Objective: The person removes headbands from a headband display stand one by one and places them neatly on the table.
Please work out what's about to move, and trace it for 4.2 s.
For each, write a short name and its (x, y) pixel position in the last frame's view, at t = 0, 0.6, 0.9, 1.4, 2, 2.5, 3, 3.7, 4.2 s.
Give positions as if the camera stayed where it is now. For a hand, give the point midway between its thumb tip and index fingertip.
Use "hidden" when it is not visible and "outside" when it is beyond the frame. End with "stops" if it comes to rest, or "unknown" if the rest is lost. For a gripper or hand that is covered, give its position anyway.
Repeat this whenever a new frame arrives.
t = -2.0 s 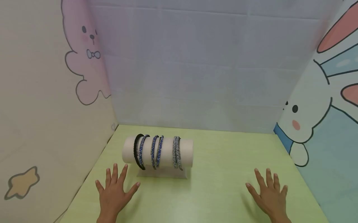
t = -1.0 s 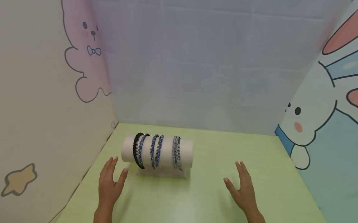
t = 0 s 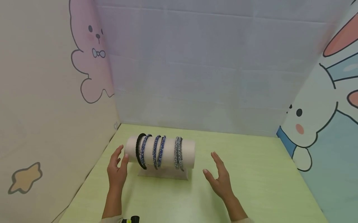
left hand: (123, 150) (125, 144) (126, 143) (128, 138) (131, 139) stops
right hand: (208, 162) (197, 155) (193, 150) (190, 146) (183, 144) (177, 146) (176, 148) (177, 151) (178, 152)

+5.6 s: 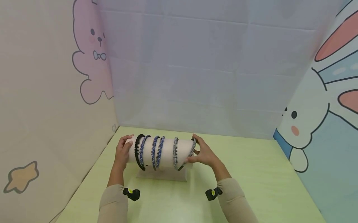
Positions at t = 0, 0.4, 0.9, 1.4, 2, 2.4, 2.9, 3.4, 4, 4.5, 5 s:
silver-blue beaded headband: (191, 152) (194, 152) (191, 153) (195, 154) (198, 158) (199, 159) (203, 162) (207, 165) (209, 164) (207, 163) (206, 164)
right hand: (189, 146) (191, 147) (189, 146) (195, 148) (199, 152) (200, 154) (207, 157) (212, 157) (211, 155) (206, 155) (203, 157)

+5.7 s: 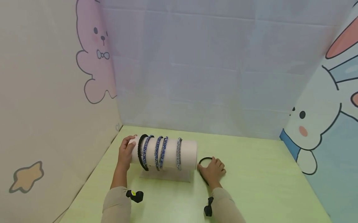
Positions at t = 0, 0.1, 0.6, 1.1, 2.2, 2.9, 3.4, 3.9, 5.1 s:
right hand: (205, 161) (205, 161) (206, 157) (210, 153) (207, 147) (196, 142) (191, 138) (182, 140) (178, 150)

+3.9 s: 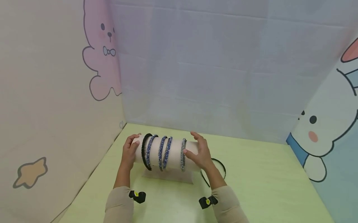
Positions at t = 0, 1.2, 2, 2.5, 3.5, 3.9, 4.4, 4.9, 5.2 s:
silver-blue beaded headband: (183, 154) (185, 153) (189, 154) (189, 154) (192, 154) (194, 154) (198, 153) (200, 154) (201, 154)
right hand: (187, 141) (182, 151) (184, 152) (185, 152) (188, 150) (190, 150) (193, 148) (195, 149) (197, 148)

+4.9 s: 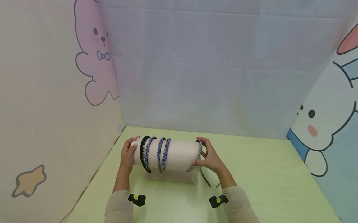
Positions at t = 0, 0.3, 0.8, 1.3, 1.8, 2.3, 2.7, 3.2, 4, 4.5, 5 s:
silver-blue beaded headband: (199, 154) (200, 154) (203, 155) (206, 161) (209, 166) (219, 169) (228, 173) (236, 174) (239, 171) stops
right hand: (194, 149) (195, 148) (201, 150) (205, 154) (211, 159) (221, 160) (230, 163) (237, 164) (236, 161) (234, 160) (232, 162)

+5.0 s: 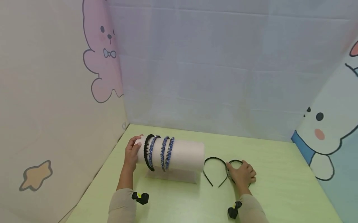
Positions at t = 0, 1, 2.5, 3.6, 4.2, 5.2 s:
right hand: (235, 163) (236, 162) (238, 164) (236, 159) (226, 152) (202, 135)

